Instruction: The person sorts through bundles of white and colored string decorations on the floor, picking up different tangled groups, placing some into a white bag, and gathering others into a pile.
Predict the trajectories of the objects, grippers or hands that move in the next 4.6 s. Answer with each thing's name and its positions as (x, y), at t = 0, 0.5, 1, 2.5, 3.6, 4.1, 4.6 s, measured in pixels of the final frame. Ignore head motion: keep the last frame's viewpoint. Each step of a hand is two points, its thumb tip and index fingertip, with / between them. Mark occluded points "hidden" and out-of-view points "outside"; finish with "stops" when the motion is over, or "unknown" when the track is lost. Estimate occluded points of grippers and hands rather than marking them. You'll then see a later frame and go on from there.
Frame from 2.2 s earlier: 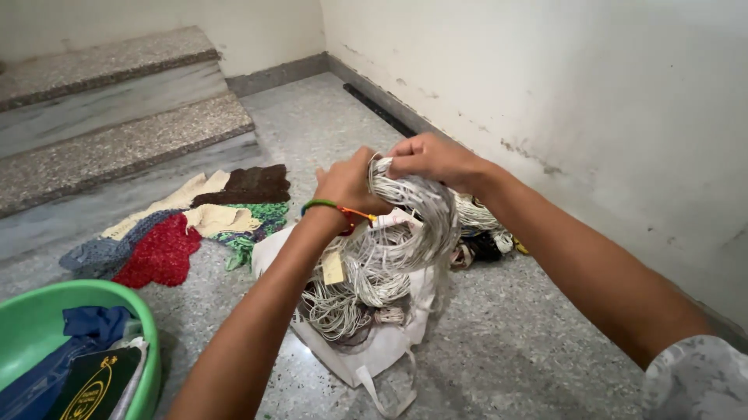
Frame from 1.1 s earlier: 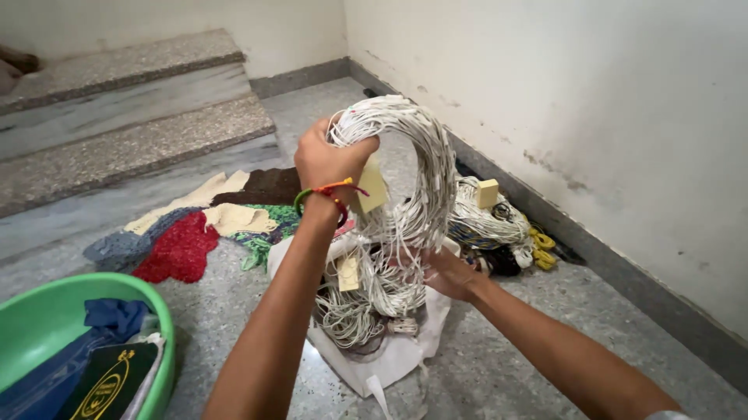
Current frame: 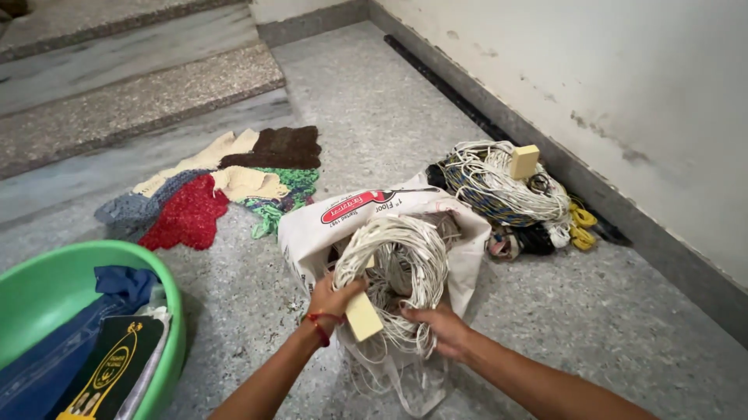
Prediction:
white string-light coil with cream box: (392, 274) (389, 222) (386, 234) (387, 250) stops
large white string-light coil: (505, 181) (505, 181) (505, 181) (489, 168) (527, 157) (548, 167) (531, 180)
left hand: (364, 283)/(361, 277) (364, 212)/(351, 204) (354, 208)/(339, 214) (491, 204)/(487, 185) (484, 193)/(479, 158) (506, 204)/(478, 129) (523, 174)/(496, 120)
right hand: (405, 312)/(395, 304) (416, 216)/(419, 210) (413, 220)/(428, 204) (510, 211)/(523, 175) (546, 168)/(554, 150) (559, 156)/(555, 144) (540, 172)/(520, 147)

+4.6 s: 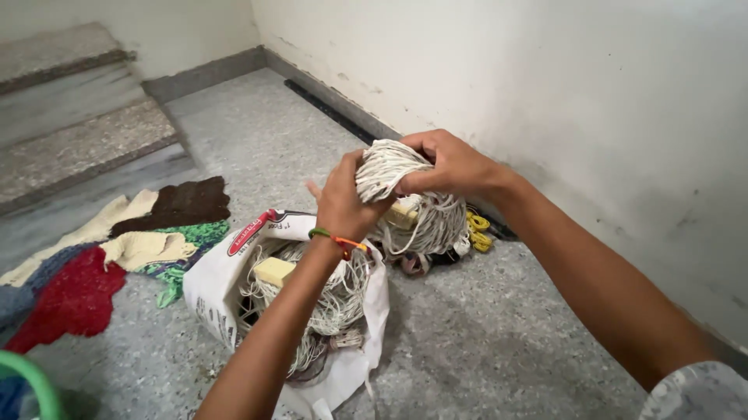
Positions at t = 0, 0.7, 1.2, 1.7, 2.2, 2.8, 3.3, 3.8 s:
large white string-light coil: (409, 196) (367, 224) (296, 244) (261, 254) (213, 299) (255, 317) (268, 267) (261, 264)
left hand: (397, 193)/(366, 149) (347, 139)/(332, 125) (284, 154)/(263, 145) (268, 155)/(258, 156) (252, 208)/(251, 209) (265, 297)/(258, 295) (285, 265)/(286, 286) (239, 254)/(253, 257)
right hand: (402, 189)/(386, 170) (381, 164)/(340, 178) (398, 241)/(379, 281) (359, 277)/(342, 278) (365, 286)/(332, 259) (330, 295)/(322, 283) (341, 240)/(342, 241) (337, 207)/(337, 217)

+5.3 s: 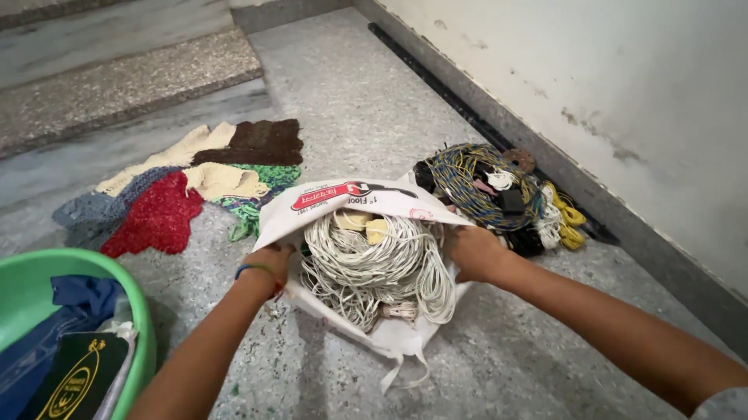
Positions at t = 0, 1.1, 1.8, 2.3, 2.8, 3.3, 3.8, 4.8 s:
white printed cloth bag: (365, 262) (373, 246) (367, 245) (358, 243) stops
left hand: (280, 271)/(291, 252) (315, 235)/(292, 205) (379, 217)/(371, 178) (414, 228)/(421, 197) (498, 201)/(486, 208) (497, 201)/(478, 197) (496, 208)/(492, 225) (482, 171)/(492, 191)
right hand: (460, 282)/(457, 251) (471, 204)/(476, 197) (459, 183)/(459, 163) (484, 147)/(488, 154) (505, 199)/(518, 197) (500, 204)/(513, 195) (505, 194)/(520, 191) (512, 190)/(508, 177)

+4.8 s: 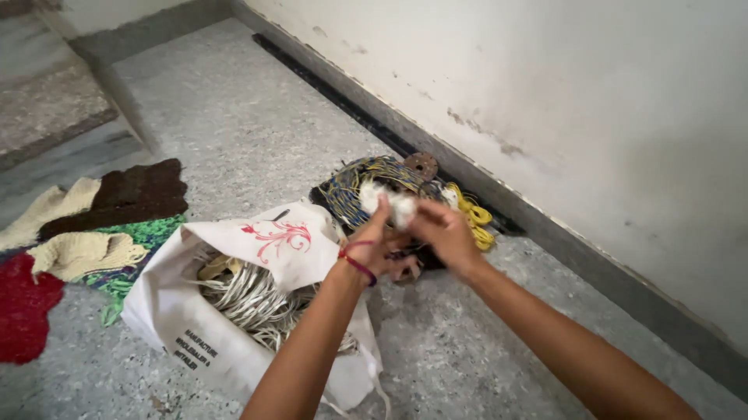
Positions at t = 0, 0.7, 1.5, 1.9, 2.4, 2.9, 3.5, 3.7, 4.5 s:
white printed cloth bag: (255, 303) (255, 303) (255, 303) (255, 303) (255, 303) (255, 303) (264, 311) (265, 310) (267, 317)
blue and yellow wire coil: (368, 189) (368, 189) (376, 197) (374, 189) (430, 169) (380, 166) (282, 286) (319, 291) (258, 213)
small white cord bundle: (390, 204) (356, 252) (352, 260) (348, 259) (345, 248) (321, 260) hidden hidden hidden
left hand: (378, 202)/(396, 218) (366, 234)/(377, 249) (362, 243)/(374, 255) (361, 248)/(371, 259) (356, 230)/(368, 243) (331, 244)/(343, 254) (232, 274)/(245, 279) (228, 278)/(238, 283) (251, 246)/(263, 256)
right hand: (410, 221)/(404, 206) (408, 242)/(413, 209) (388, 256)/(391, 218) (400, 218)/(407, 199) (463, 140)/(459, 163) (491, 118)/(449, 158) (333, 229)/(341, 282) (328, 240)/(335, 274) (278, 275)/(295, 253)

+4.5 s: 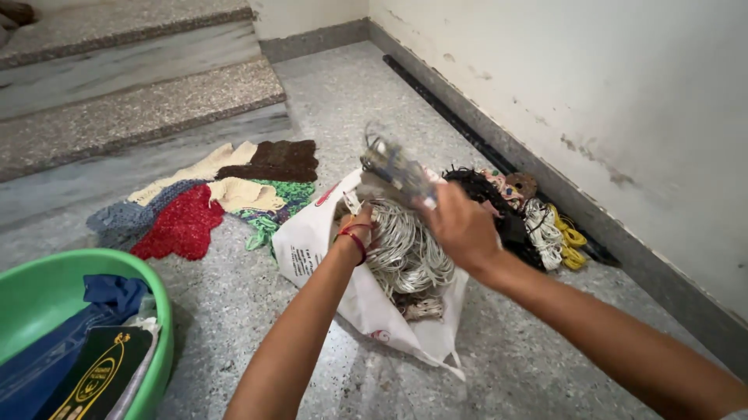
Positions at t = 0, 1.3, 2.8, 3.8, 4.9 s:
white printed cloth bag: (368, 266) (370, 245) (366, 254) (377, 259) (375, 303)
blue and yellow wire coil: (397, 173) (397, 225) (400, 315) stops
left hand: (370, 205)/(374, 217) (331, 201)/(324, 208) (318, 247)/(316, 231) (350, 299)/(333, 298) (333, 212)/(305, 226)
right hand: (422, 210)/(435, 199) (443, 190)/(432, 158) (445, 105)/(451, 102) (440, 227)/(426, 207) (444, 223)/(463, 207)

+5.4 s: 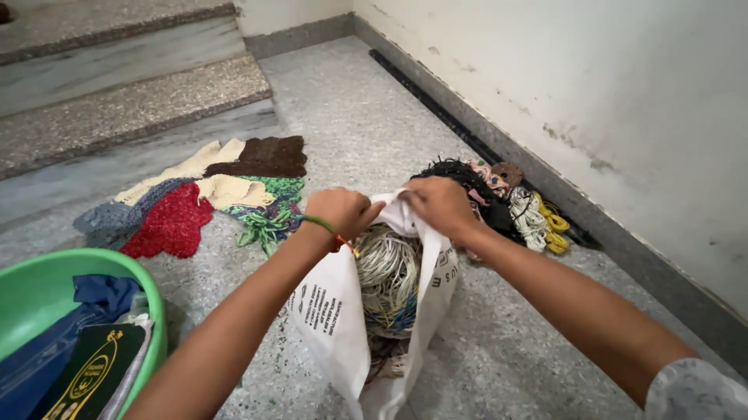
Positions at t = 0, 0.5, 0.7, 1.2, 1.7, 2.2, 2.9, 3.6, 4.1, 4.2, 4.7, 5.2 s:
white printed cloth bag: (376, 297) (359, 282) stops
bunch of white and yellow cords: (545, 223) (545, 223) (545, 223) (545, 223) (545, 223) (545, 223) (544, 224) (561, 228) (551, 210) (539, 205) (475, 191) (360, 232)
left hand: (382, 208)/(359, 222) (436, 158)/(429, 173) (475, 164)/(466, 166) (499, 204)/(496, 203) (519, 221)/(514, 224) (528, 228)/(523, 243) (513, 220)/(514, 233) (513, 208)/(514, 219) (529, 216)/(520, 222) (533, 212)/(526, 220) (471, 204)/(467, 203) (340, 235)/(343, 231)
right hand: (404, 196)/(402, 193) (488, 159)/(480, 180) (523, 166)/(513, 184) (533, 221)/(542, 211) (530, 212)/(538, 211) (548, 231)/(556, 231) (529, 219)/(558, 206) (560, 217)/(583, 214) (563, 194)/(559, 188) (554, 192)/(546, 186) (496, 176)/(477, 176) (387, 222)/(370, 228)

